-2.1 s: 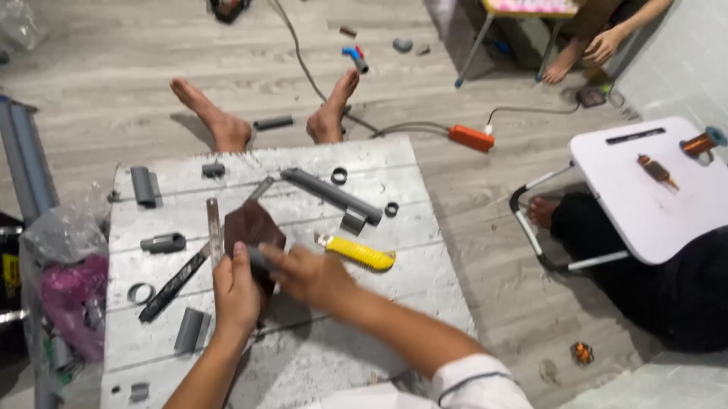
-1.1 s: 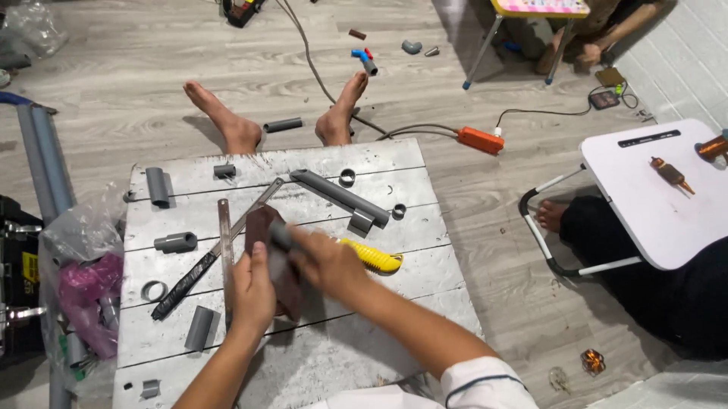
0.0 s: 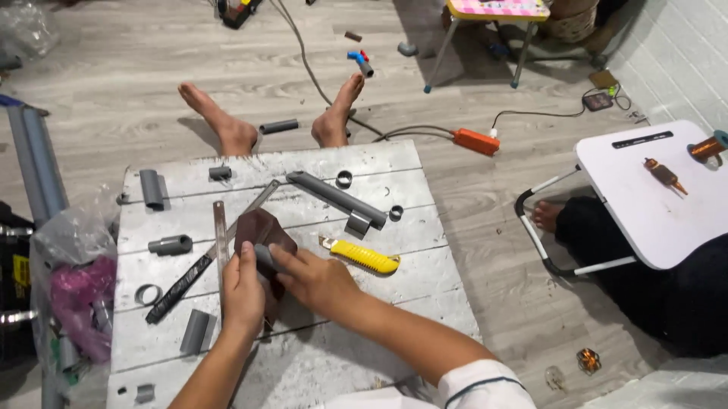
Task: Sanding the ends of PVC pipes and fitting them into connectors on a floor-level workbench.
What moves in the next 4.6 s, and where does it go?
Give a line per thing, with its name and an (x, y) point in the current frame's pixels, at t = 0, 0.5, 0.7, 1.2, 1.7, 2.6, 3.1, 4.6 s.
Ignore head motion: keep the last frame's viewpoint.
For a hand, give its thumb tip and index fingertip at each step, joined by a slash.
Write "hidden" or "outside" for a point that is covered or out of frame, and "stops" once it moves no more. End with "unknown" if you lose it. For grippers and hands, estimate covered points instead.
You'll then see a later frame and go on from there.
dark brown sandpaper sheet: (265, 248) (263, 251) (266, 256) (261, 254) (262, 257) (261, 239) (256, 236) (259, 228)
gray PVC pipe with angled end: (271, 262) (275, 255) (280, 241) (275, 244) (279, 235) (266, 266) (266, 260) (271, 241)
left hand: (240, 255)/(268, 262) (243, 256)/(267, 254) (248, 250)/(265, 241) (246, 247)/(268, 263) (237, 250)/(264, 258) (233, 245)/(260, 256) (231, 245)/(256, 250) (238, 249)/(265, 257)
right hand: (284, 277)/(271, 247) (287, 276)/(277, 247) (290, 261)/(287, 234) (288, 265)/(278, 236) (288, 254)/(280, 224) (280, 280)/(265, 253) (277, 276)/(265, 248) (284, 257)/(271, 228)

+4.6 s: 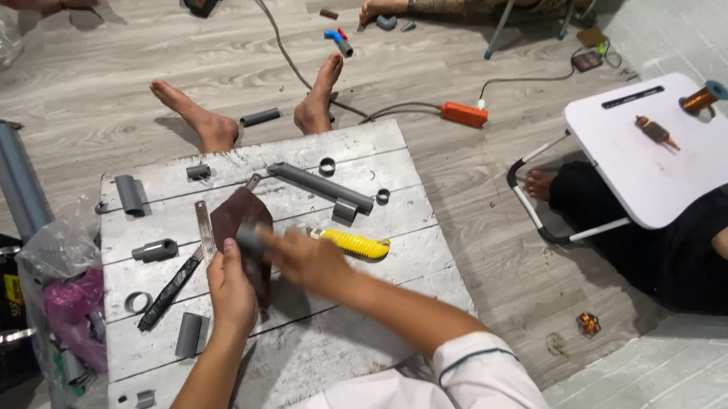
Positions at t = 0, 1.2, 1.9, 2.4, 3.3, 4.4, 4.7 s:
dark brown sandpaper sheet: (245, 229) (254, 240) (249, 234) (256, 241) (255, 237) (256, 240) (259, 251)
gray PVC pipe with angled end: (255, 241) (276, 221) (260, 252) (273, 235) (262, 256) (265, 252) (269, 238)
left hand: (225, 252)/(254, 257) (236, 248)/(260, 269) (231, 249)/(255, 257) (239, 248)/(267, 254) (240, 245)/(260, 267) (238, 249)/(260, 265) (236, 251)/(260, 271)
right hand: (270, 256)/(253, 228) (284, 234)/(272, 207) (279, 268)/(265, 243) (283, 247)/(277, 229) (275, 272)/(260, 246) (275, 264)/(265, 241) (278, 252)/(266, 224)

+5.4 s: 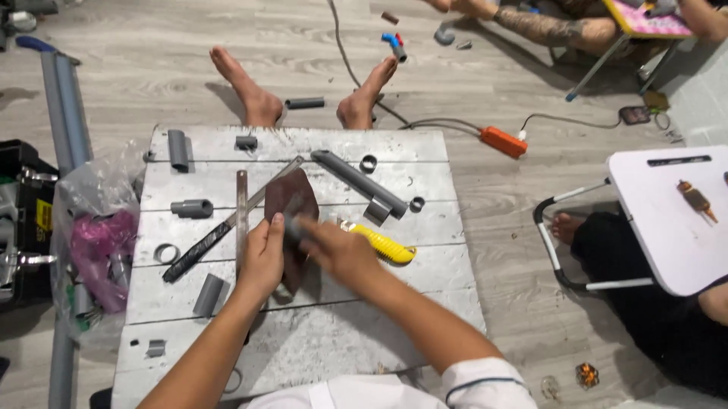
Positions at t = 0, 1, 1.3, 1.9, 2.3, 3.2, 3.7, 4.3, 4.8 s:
dark brown sandpaper sheet: (292, 216) (293, 217) (296, 219) (293, 233) (294, 216) (295, 228) (298, 221) (297, 228) (297, 230)
gray PVC pipe with angled end: (300, 232) (300, 232) (300, 232) (311, 219) (298, 232) (309, 219) (308, 224) (316, 212) (316, 210)
left hand: (268, 219)/(284, 247) (270, 221)/(290, 243) (272, 219)/(289, 244) (276, 218)/(283, 250) (268, 215)/(285, 243) (281, 218)/(288, 251) stops
right hand: (307, 247)/(300, 223) (304, 249)/(296, 220) (307, 248)/(300, 220) (310, 239)/(305, 213) (304, 248)/(296, 219) (310, 236)/(307, 210) (311, 240)/(307, 214) (315, 227)/(312, 199) (319, 225)/(315, 198)

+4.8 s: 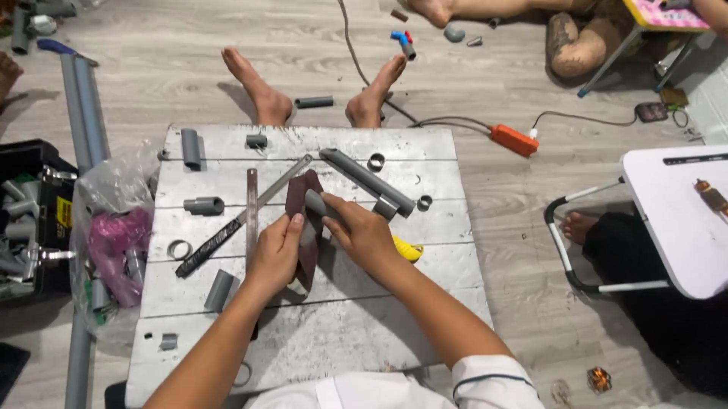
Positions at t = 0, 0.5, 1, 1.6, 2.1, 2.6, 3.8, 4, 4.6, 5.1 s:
dark brown sandpaper sheet: (306, 227) (306, 228) (308, 217) (308, 227) (306, 219) (306, 213) (308, 217) (317, 223) (309, 211) (310, 222)
gray PVC pipe with angled end: (324, 208) (324, 213) (317, 221) (327, 210) (324, 211) (321, 216) (320, 220) (395, 181) (317, 229) (337, 206)
right hand: (327, 223)/(324, 196) (327, 227)/(326, 203) (319, 238)/(313, 211) (330, 222)/(326, 197) (327, 227)/(325, 202) (324, 232)/(324, 204) (326, 235)/(320, 212) (405, 176)/(396, 165) (324, 238)/(315, 217) (338, 217)/(336, 196)

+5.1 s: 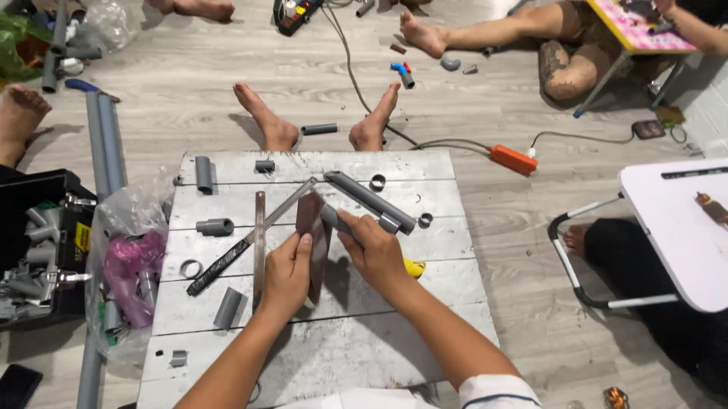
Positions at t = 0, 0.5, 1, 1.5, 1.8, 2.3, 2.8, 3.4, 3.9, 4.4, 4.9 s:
dark brown sandpaper sheet: (314, 239) (313, 225) (315, 223) (312, 226) (316, 226) (300, 230) (319, 225) (315, 247) (303, 241) (309, 232) (312, 247)
gray PVC pipe with angled end: (339, 223) (323, 234) (322, 236) (330, 224) (326, 230) (397, 219) (326, 241) (405, 207) (399, 219) (337, 239) (328, 243)
left hand: (304, 236)/(306, 265) (296, 234)/(302, 264) (300, 233)/(305, 264) (301, 232)/(311, 258) (301, 229)/(307, 255) (283, 234)/(293, 227) (300, 239)/(312, 231) (291, 241)/(296, 222) (297, 254)/(292, 223) (305, 250)/(322, 256) (297, 240)/(309, 267)
right hand: (340, 233)/(338, 213) (331, 249)/(322, 225) (326, 251)/(322, 227) (331, 235)/(328, 213) (328, 243)/(325, 221) (410, 206)/(389, 203) (329, 253)/(320, 229) (417, 194)/(402, 190) (410, 205)/(387, 209) (335, 251)/(329, 220) (328, 255)/(318, 226)

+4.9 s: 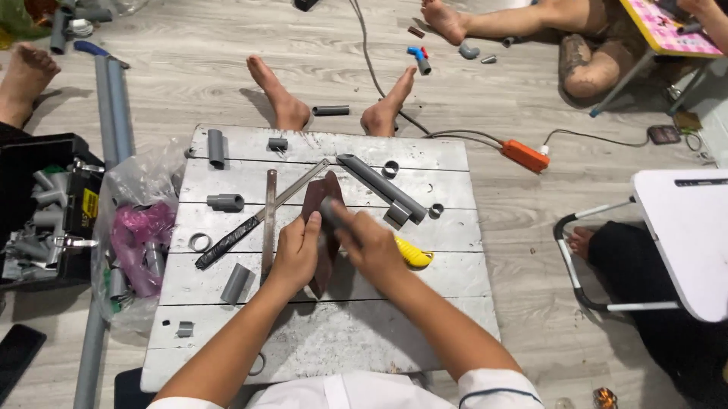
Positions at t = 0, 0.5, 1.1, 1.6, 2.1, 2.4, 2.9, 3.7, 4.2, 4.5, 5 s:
dark brown sandpaper sheet: (322, 225) (318, 220) (311, 215) (306, 217) (318, 220) (304, 215) (317, 207) (332, 208) (325, 211) (319, 206) (321, 201)
gray PVC pipe with angled end: (339, 222) (328, 234) (330, 221) (326, 217) (375, 190) (407, 213) (405, 209) (344, 212) (338, 205) (326, 209) (356, 206)
left hand: (307, 216)/(317, 244) (302, 216)/(314, 237) (293, 217)/(314, 226) (289, 220)/(308, 224) (294, 220)/(313, 232) (284, 210)/(308, 209) (308, 227)/(326, 228) (314, 215)/(340, 222) (313, 215)/(336, 219) (299, 208)/(323, 208) (303, 198)/(315, 192)
right hand: (339, 233)/(331, 204) (327, 247)/(319, 218) (334, 236)/(326, 208) (336, 236)/(324, 209) (375, 201)/(373, 174) (423, 205)/(397, 196) (420, 206)/(399, 190) (351, 221)/(343, 189) (344, 211)/(336, 178) (332, 224)/(321, 195) (358, 217)/(352, 188)

